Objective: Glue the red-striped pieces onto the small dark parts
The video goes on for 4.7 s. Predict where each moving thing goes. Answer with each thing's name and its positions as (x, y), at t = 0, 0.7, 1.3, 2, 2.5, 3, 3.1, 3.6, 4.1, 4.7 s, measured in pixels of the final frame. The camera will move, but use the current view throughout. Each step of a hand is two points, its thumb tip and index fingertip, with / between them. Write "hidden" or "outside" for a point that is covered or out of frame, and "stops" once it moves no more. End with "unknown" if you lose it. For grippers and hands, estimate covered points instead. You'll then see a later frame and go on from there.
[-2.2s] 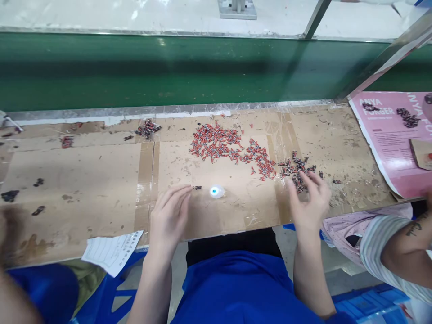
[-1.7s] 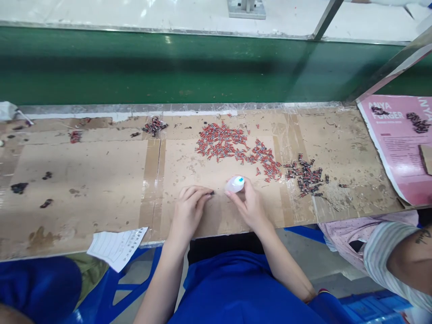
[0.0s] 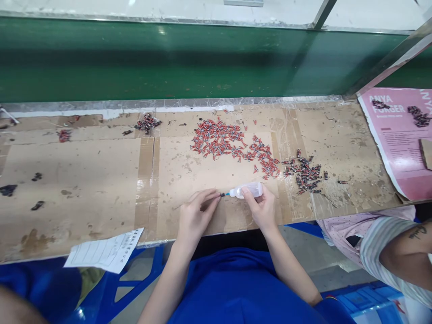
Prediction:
small glue bottle with blue nozzle: (247, 191) (257, 188) (219, 183) stops
small dark part: (221, 194) (219, 196) (202, 196) (216, 204) (242, 201) (240, 201) (240, 201) (239, 207) (253, 206) hidden
small red-striped piece: hidden hidden hidden (258, 174) (251, 194) (243, 199) (242, 199) (241, 208) (257, 206) hidden
left hand: (218, 197)/(218, 192) (216, 198)/(215, 194) (201, 200)/(200, 195) (213, 205)/(217, 205) (239, 205)/(244, 201) (238, 206)/(241, 200) (238, 206)/(241, 201) (244, 208)/(243, 205) (252, 217)/(251, 197) (74, 187)/(74, 182)
right hand: (242, 189)/(245, 193) (251, 188)/(254, 186) (223, 189)/(228, 172) (261, 173)/(256, 175) (253, 195)/(251, 195) (244, 200)/(239, 200) (243, 201)/(238, 200) (243, 205)/(240, 202) (260, 205)/(256, 202) (272, 177)/(279, 164)

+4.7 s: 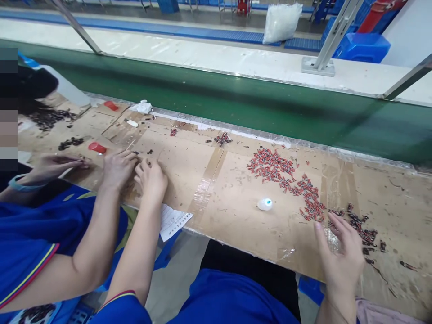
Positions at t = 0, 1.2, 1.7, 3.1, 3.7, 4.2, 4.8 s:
small glue bottle with blue nozzle: (265, 204) (310, 227) (287, 231) (285, 230) (294, 225) (282, 225) (282, 225)
small red-striped piece: hidden hidden hidden hidden hidden (248, 172) (270, 241)
left hand: (161, 169)/(163, 165) (258, 224)/(258, 222) (253, 222)/(256, 213) (253, 221)/(255, 219) (253, 222)/(256, 218) (246, 175)/(247, 175) (263, 233)/(268, 239)
right hand: (317, 223)/(325, 213) (311, 225)/(296, 213) (281, 226)/(278, 230) (280, 226)/(277, 230) (285, 227)/(292, 223) (268, 229)/(291, 212) (273, 246)/(272, 239)

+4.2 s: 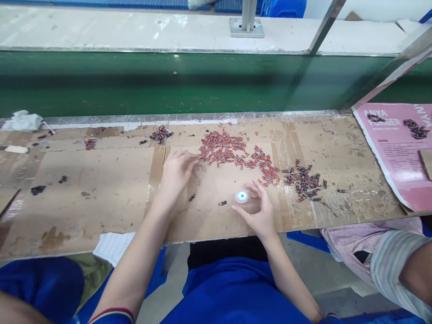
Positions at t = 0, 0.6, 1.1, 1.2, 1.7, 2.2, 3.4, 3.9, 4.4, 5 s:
small glue bottle with blue nozzle: (242, 197) (242, 197) (242, 197) (242, 197) (242, 197) (242, 197) (242, 197) (243, 199) (261, 201) (253, 197)
small dark part: (222, 203) (222, 203) (222, 203) (222, 203) (229, 215) (234, 216) hidden hidden hidden hidden
small dark part: (192, 198) (192, 198) (192, 198) (192, 198) (192, 198) (192, 198) hidden hidden hidden (221, 201)
small red-striped piece: (200, 157) (231, 217) (241, 211) (239, 211) (234, 213) (236, 215) hidden hidden hidden hidden
left hand: (198, 162)/(200, 161) (223, 213)/(231, 216) (222, 206)/(223, 202) (220, 204)/(223, 202) (226, 215)/(231, 216) (231, 218)/(232, 218) (186, 202)/(199, 200) (211, 199)/(213, 200) (202, 201)/(214, 206) (218, 204)/(221, 201)
right hand: (233, 205)/(250, 182) (235, 220)/(230, 214) (243, 216)/(236, 211) (241, 216)/(236, 209) (236, 216)/(231, 215) (237, 219)/(233, 216) (271, 199)/(280, 184) (234, 204)/(237, 191) (256, 205)/(259, 197) (248, 195)/(248, 195)

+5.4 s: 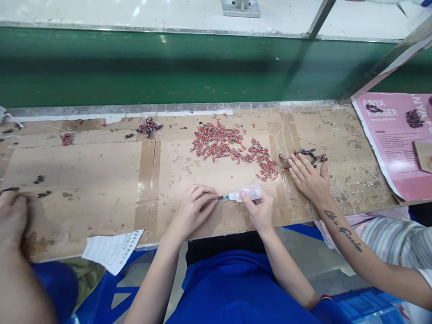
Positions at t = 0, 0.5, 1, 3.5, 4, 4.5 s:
small glue bottle with blue nozzle: (246, 193) (245, 193) (243, 194) (224, 188) stops
small dark part: (220, 197) (220, 197) (220, 197) hidden (251, 201) (249, 204)
small red-striped piece: hidden hidden hidden (276, 197) (263, 206) (254, 205)
right hand: (239, 192)/(241, 196) (239, 192)/(239, 196) (239, 192)/(239, 196) (273, 193)/(270, 195) (266, 210)/(258, 204) (257, 207)/(251, 210)

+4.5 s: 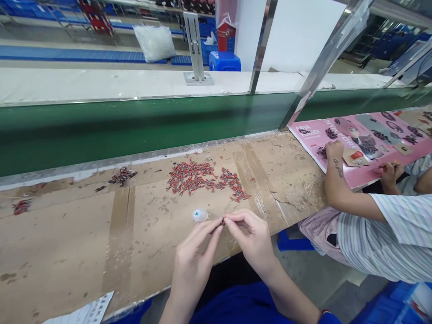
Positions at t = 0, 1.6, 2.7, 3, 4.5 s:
small glue bottle with blue nozzle: (200, 215) (200, 215) (225, 204) (226, 205) (217, 208)
small dark part: (222, 221) hidden (272, 182) stops
left hand: (220, 230)/(226, 221) (3, 265)/(11, 248) (195, 222)/(198, 221) (193, 224)/(196, 221) (194, 220)/(195, 216)

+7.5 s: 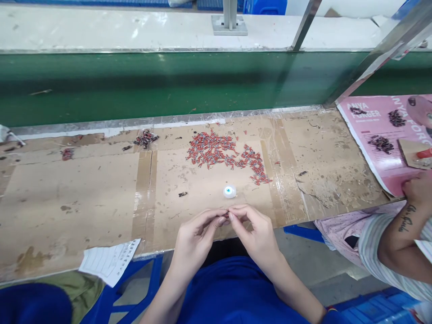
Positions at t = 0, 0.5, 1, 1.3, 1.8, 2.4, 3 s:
small dark part: (226, 215) (227, 218) (293, 179) (289, 177) stops
small dark part: (182, 193) (182, 193) (186, 196) (188, 198) (191, 201) (211, 199) (212, 199)
left hand: (224, 217)/(228, 215) (231, 218)/(234, 215) (174, 206)/(191, 196) (182, 195)/(194, 193) (186, 197)/(190, 196) (209, 201)/(211, 199) (210, 200)/(211, 199)
right hand: (231, 215)/(225, 217) (236, 218)/(230, 213) (299, 180)/(295, 177) (244, 195)/(250, 176) (224, 204)/(228, 184) (233, 191)/(235, 193) (231, 190)/(234, 195)

